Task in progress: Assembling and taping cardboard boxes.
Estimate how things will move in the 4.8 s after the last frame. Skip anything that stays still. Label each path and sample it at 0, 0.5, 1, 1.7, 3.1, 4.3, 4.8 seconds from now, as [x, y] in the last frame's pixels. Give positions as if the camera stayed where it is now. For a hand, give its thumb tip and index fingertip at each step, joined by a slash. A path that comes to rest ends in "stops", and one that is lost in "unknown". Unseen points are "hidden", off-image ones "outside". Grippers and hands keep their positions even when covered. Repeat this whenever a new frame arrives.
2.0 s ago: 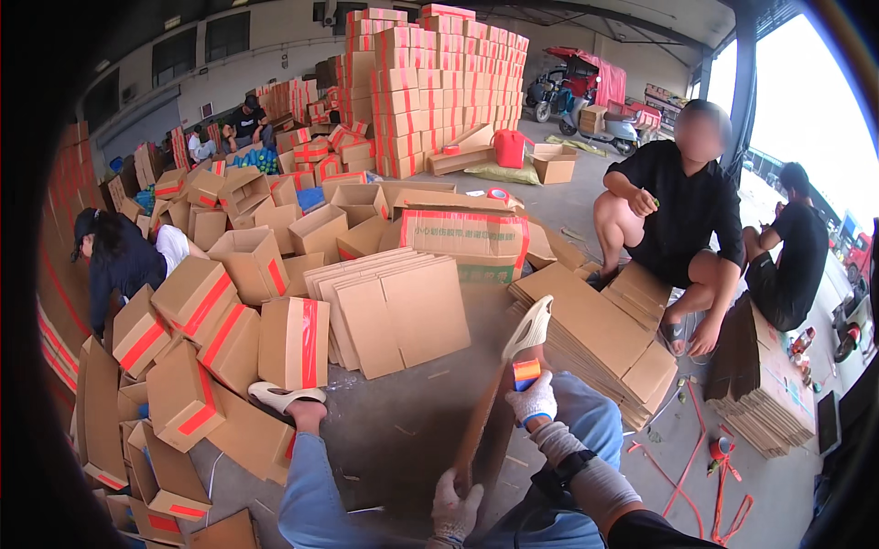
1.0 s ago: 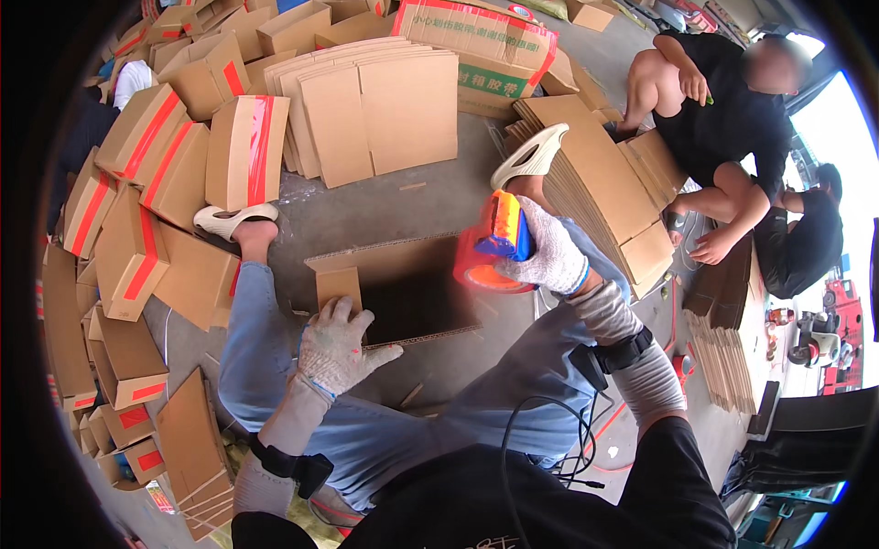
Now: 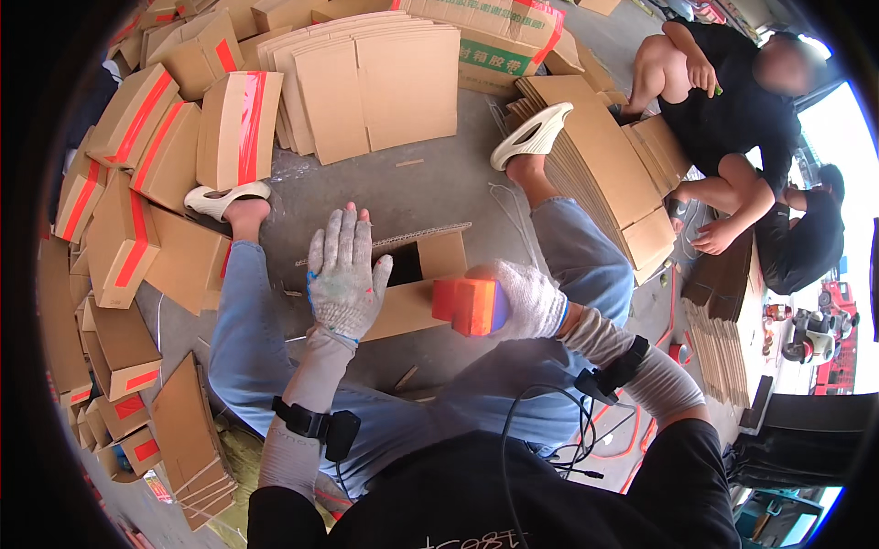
orange and blue tape dispenser with red tape: [470, 305] [443, 257] [429, 262] [413, 260] [504, 292] [489, 19] [493, 171]
brown cardboard box: [398, 281] [384, 284] [347, 291] [347, 291] [419, 273] hidden hidden
left hand: [382, 258]/[360, 213] [398, 295]/[367, 252] [425, 278]/[395, 241] [263, 269]/[278, 259] [371, 262]/[343, 229] [155, 163]/[101, 162] [233, 459]/[206, 470]
right hand: [477, 334]/[471, 278] [453, 289]/[445, 233] [440, 290]/[429, 243] [442, 289]/[425, 236] [521, 299]/[513, 280] [461, 19]/outside [482, 160]/[505, 115]

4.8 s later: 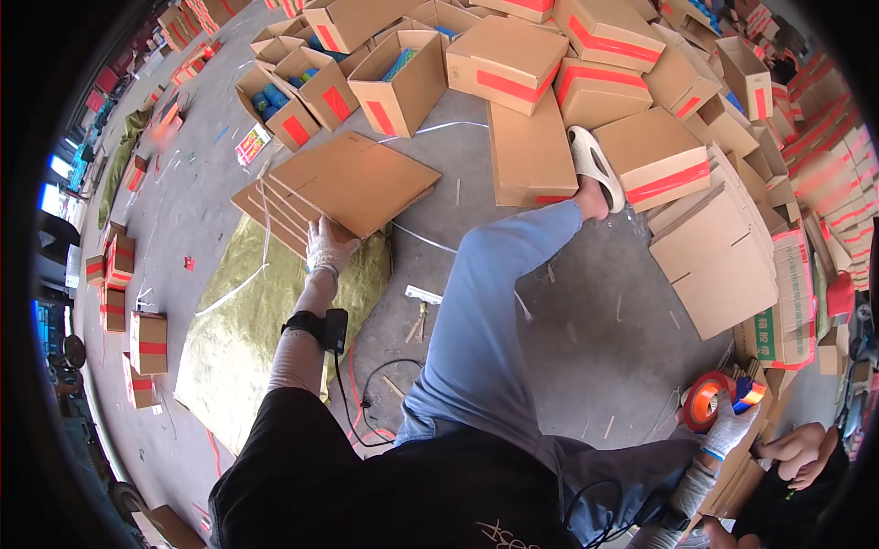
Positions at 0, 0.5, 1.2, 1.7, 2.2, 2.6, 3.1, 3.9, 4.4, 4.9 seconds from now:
orange and blue tape dispenser with red tape: [721, 399] [719, 401] [723, 448] [713, 428] [653, 424] [642, 419] [612, 482] [646, 439] [626, 448] [616, 442]
brown cardboard box: [354, 183] [461, 201] [695, 271] [651, 384] [650, 398] [650, 398] [619, 379] [625, 399] [630, 389] [616, 376]
left hand: [355, 244]/[326, 212] [422, 204]/[424, 178] [628, 297]/[635, 273] [630, 329]/[638, 312] [596, 393]/[612, 374] [585, 354]/[609, 339] [603, 290]/[600, 279] [583, 424]/[584, 391] [617, 369]/[639, 355] [597, 380]/[626, 351]
right hand: [727, 390]/[756, 386] [712, 395]/[731, 402] [725, 441]/[740, 450] [699, 429]/[733, 424] [638, 434]/[683, 399] [627, 433]/[671, 396] [617, 483]/[618, 456] [627, 443]/[665, 430] [609, 455]/[644, 440] [598, 452]/[632, 438]

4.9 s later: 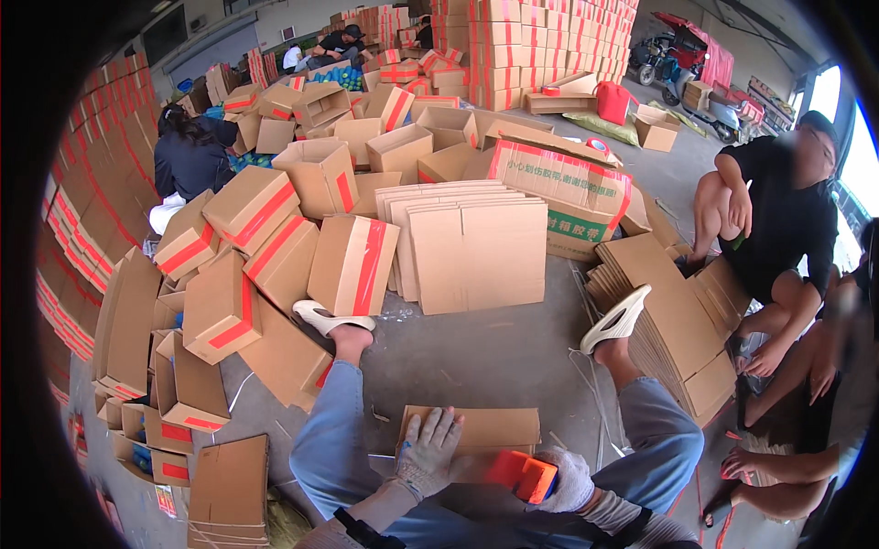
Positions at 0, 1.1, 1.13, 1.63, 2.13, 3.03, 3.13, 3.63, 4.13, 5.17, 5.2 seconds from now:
orange and blue tape dispenser with red tape: [525, 476] [496, 428] [492, 425] [482, 430] [471, 429] [593, 439] [585, 446] [560, 450] [557, 355] [561, 379] [556, 383]
brown cardboard box: [470, 442] [438, 441] [438, 441] [438, 441] [438, 441] [487, 441] [483, 443] [475, 445] [434, 345] hidden hidden
left hand: [466, 456]/[457, 418] [504, 448]/[472, 403] [502, 445]/[471, 402] [456, 425]/[468, 407] [368, 398]/[374, 391] [437, 422]/[419, 390] [437, 423]/[420, 391] [439, 425]/[416, 392] [395, 397]/[355, 357] [229, 476]/[232, 490] [226, 482]/[231, 488]
right hand: [521, 497]/[533, 460] [504, 451]/[504, 412] [502, 448]/[502, 408] [487, 452]/[485, 407] [478, 452]/[475, 412] [598, 448]/[588, 426] [593, 453]/[586, 433] [526, 449]/[529, 443] [551, 364]/[585, 329] [547, 379]/[566, 338] [544, 382]/[565, 340]

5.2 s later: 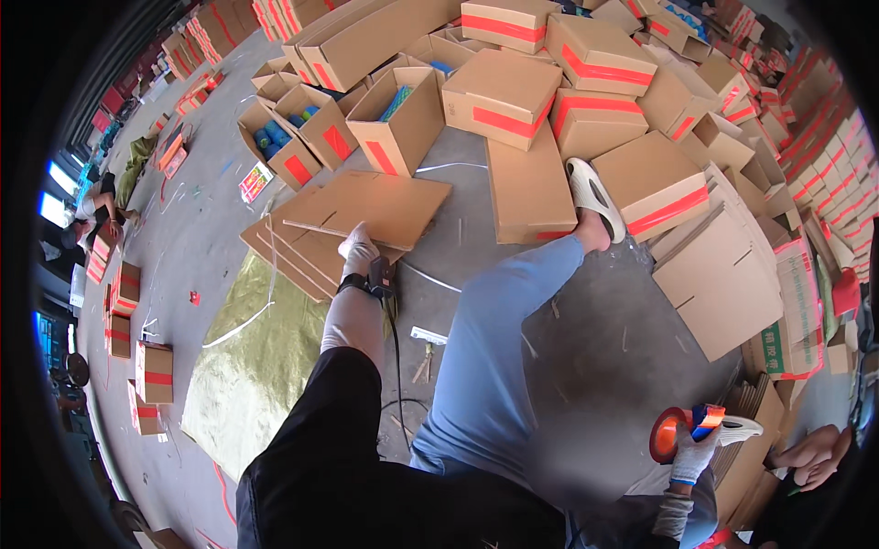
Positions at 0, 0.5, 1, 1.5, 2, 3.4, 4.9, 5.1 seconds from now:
orange and blue tape dispenser with red tape: [684, 432] [688, 431] [712, 447] [714, 436] [689, 456] [662, 460] [669, 407] [671, 403]
brown cardboard box: [367, 209] [547, 145] [662, 444] [653, 440] [649, 406] [642, 397] [628, 384] [628, 384]
left hand: [364, 215]/[358, 222] [529, 265]/[540, 256] [627, 478]/[659, 443] [590, 463]/[601, 441] [633, 390]/[637, 375] [631, 401]/[658, 372] [664, 385]/[670, 388] [659, 361]/[661, 368]
right hand: [683, 424]/[718, 415] [683, 427]/[714, 421] [706, 433]/[715, 452] [702, 427]/[718, 443] [673, 455]/[693, 464] [641, 476]/[678, 447] [658, 427]/[686, 399] [659, 429]/[686, 399]

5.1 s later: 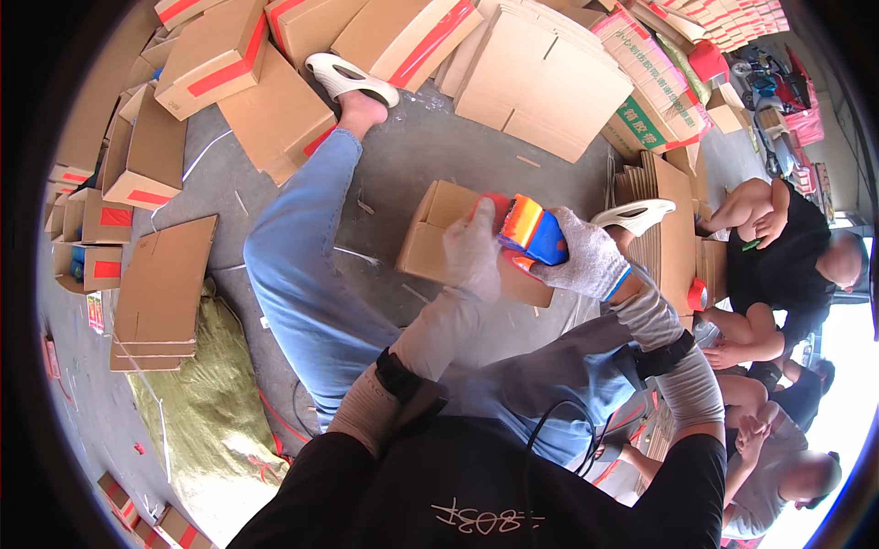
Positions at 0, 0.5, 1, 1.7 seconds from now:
orange and blue tape dispenser with red tape: [529, 231] [519, 235] [538, 221] [545, 281]
brown cardboard box: [460, 242] [479, 243] [510, 253] [473, 245]
left hand: [481, 195]/[491, 200] [405, 224]/[395, 221] [472, 225]/[470, 173] [461, 211]/[461, 167]
right hand: [534, 266]/[546, 216] [533, 267]/[533, 217] [495, 254]/[494, 234] [562, 293]/[556, 271]

